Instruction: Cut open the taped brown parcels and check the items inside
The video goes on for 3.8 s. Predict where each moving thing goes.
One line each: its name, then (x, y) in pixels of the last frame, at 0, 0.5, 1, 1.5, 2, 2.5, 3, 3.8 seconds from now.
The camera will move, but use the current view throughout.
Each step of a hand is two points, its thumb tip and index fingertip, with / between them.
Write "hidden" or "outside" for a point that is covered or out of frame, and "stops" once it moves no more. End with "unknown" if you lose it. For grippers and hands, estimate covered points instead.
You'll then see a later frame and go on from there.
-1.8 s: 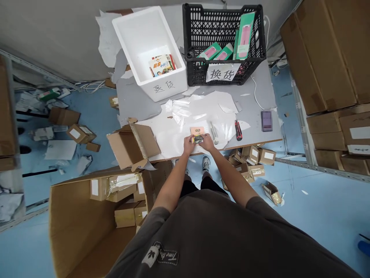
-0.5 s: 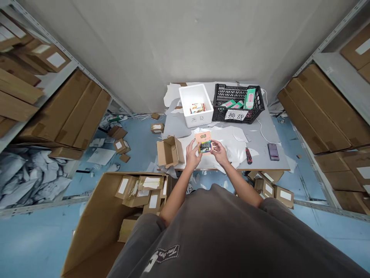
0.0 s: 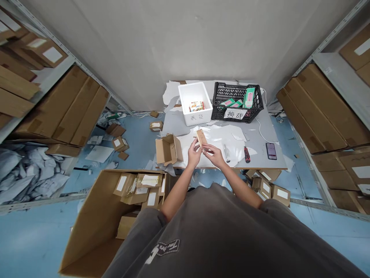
small pink illustrated box: (202, 139) (207, 144) (208, 144) (196, 142) (199, 137) (196, 115) (197, 105) (197, 105)
white foam wrapping sheet: (217, 148) (217, 148) (217, 148) (217, 148) (217, 148) (217, 148) (217, 148) (209, 153)
left hand: (204, 146)/(198, 136) (199, 150)/(198, 139) (202, 151)/(199, 139) (198, 148)/(194, 138) (185, 139)/(185, 127) (188, 111)/(187, 104) (184, 101)/(183, 98) (195, 162)/(195, 156)
right hand: (202, 152)/(201, 147) (213, 150)/(213, 141) (211, 150)/(212, 141) (205, 147)/(208, 137) (195, 138)/(199, 132) (198, 105)/(198, 103) (202, 98)/(203, 95) (216, 158)/(220, 152)

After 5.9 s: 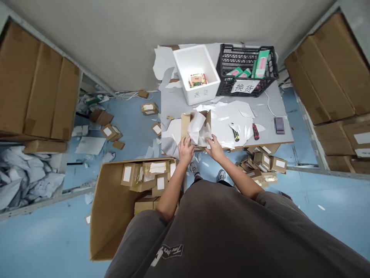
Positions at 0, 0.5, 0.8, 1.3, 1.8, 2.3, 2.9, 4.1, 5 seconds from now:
small open cardboard box: (196, 129) (295, 147) (338, 182) (315, 200) hidden hidden hidden hidden hidden
white foam wrapping sheet: (198, 127) (299, 146) (347, 185) (320, 196) hidden hidden hidden hidden hidden
taped brown parcel: (156, 168) (156, 168) (156, 168) (156, 168) (156, 168) (156, 168) (157, 168) (163, 175) (176, 153)
left hand: (195, 148)/(197, 148) (278, 160)/(278, 161) (314, 189)/(315, 188) (310, 176)/(321, 172) (233, 147)/(232, 137) (162, 193)/(152, 188) (159, 171)/(151, 164) (167, 183)/(157, 173) (177, 167)/(171, 150)
right hand: (206, 148)/(203, 139) (285, 168)/(292, 160) (320, 198)/(335, 194) (329, 191)/(345, 185) (259, 140)/(261, 126) (172, 174)/(161, 162) (163, 171)/(154, 164) (174, 177)/(160, 169) (191, 157)/(176, 147)

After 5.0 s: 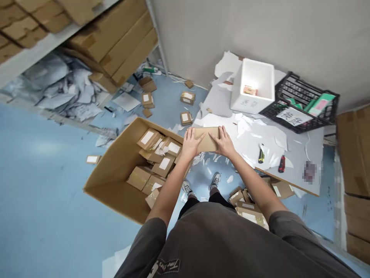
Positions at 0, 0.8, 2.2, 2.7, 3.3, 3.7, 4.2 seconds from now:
taped brown parcel: (206, 139) (240, 141) (237, 133) (240, 138) (240, 136) stops
left hand: (199, 152)/(205, 133) (233, 148)/(230, 134) (231, 144)/(232, 133) (236, 130)/(234, 124) (236, 146)/(236, 137) (238, 127)/(237, 120) (230, 145)/(233, 137)
right hand: (215, 150)/(209, 133) (245, 154)/(248, 144) (236, 148)/(240, 139) (249, 135)/(249, 129) (241, 149)/(241, 140) (248, 131)/(249, 124) (238, 150)/(239, 140)

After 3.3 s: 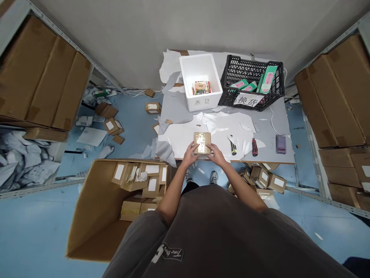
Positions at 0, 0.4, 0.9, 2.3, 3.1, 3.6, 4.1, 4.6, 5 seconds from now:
yellow and black utility knife: (232, 146) (232, 146) (232, 146) (232, 146) (235, 139) (204, 130) (202, 130) (202, 131) (203, 133)
left hand: (201, 155)/(199, 145) (199, 134)/(196, 126) (198, 154)/(198, 144) (200, 143)/(198, 134) (205, 146)/(199, 135) (205, 143)/(198, 130) (204, 143)/(198, 130) stops
right hand: (207, 156)/(206, 146) (210, 134)/(209, 126) (207, 156)/(205, 145) (211, 139)/(210, 132) (232, 140)/(235, 140) (204, 135)/(205, 133) (204, 137)/(205, 132) (204, 136)/(204, 132) (204, 141)/(204, 134)

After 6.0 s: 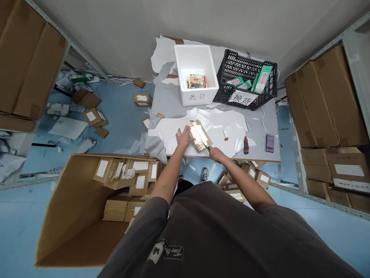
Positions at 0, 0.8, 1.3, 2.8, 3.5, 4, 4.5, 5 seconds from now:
taped brown parcel: (199, 136) (197, 136) (191, 136) (188, 132) (187, 135) (188, 135) (190, 134) (193, 133)
yellow and black utility knife: (208, 148) (216, 144) (208, 139) (211, 139) (207, 135) (208, 134) (206, 128) (203, 122)
left hand: (195, 139)/(191, 126) (198, 149)/(205, 143) (199, 145)/(200, 136) (194, 135)/(198, 127) (192, 134)/(196, 130) (193, 136)/(196, 131) (187, 132)/(188, 125) (189, 136)/(184, 128)
right hand: (209, 155)/(208, 151) (216, 147)/(214, 145) (208, 140)/(210, 145) (211, 137)/(210, 142) (206, 137)/(208, 135) (207, 134)/(208, 133) unknown

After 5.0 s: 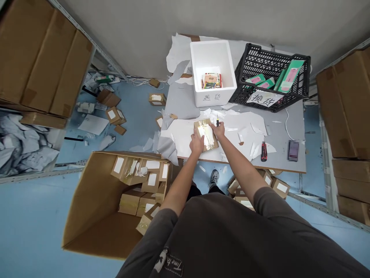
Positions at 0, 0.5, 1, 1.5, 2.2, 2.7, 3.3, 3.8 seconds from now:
taped brown parcel: (206, 135) (203, 134) (202, 132) (199, 140) stops
yellow and black utility knife: (217, 124) (217, 135) (216, 130) (217, 138) (220, 141) (219, 144) (225, 146) (222, 143)
left hand: (201, 139)/(196, 130) (199, 145)/(207, 140) (201, 145)/(207, 139) (206, 152)/(208, 141) (206, 149)/(209, 135) (206, 149)/(208, 135) (206, 142)/(209, 134) (207, 140)/(210, 133)
right hand: (210, 125)/(217, 124) (211, 139)/(217, 136) (209, 136)/(216, 132) (209, 140)/(216, 139) (217, 140)/(219, 144) (215, 145)/(219, 147) (223, 144)/(225, 150) (220, 144)/(221, 143)

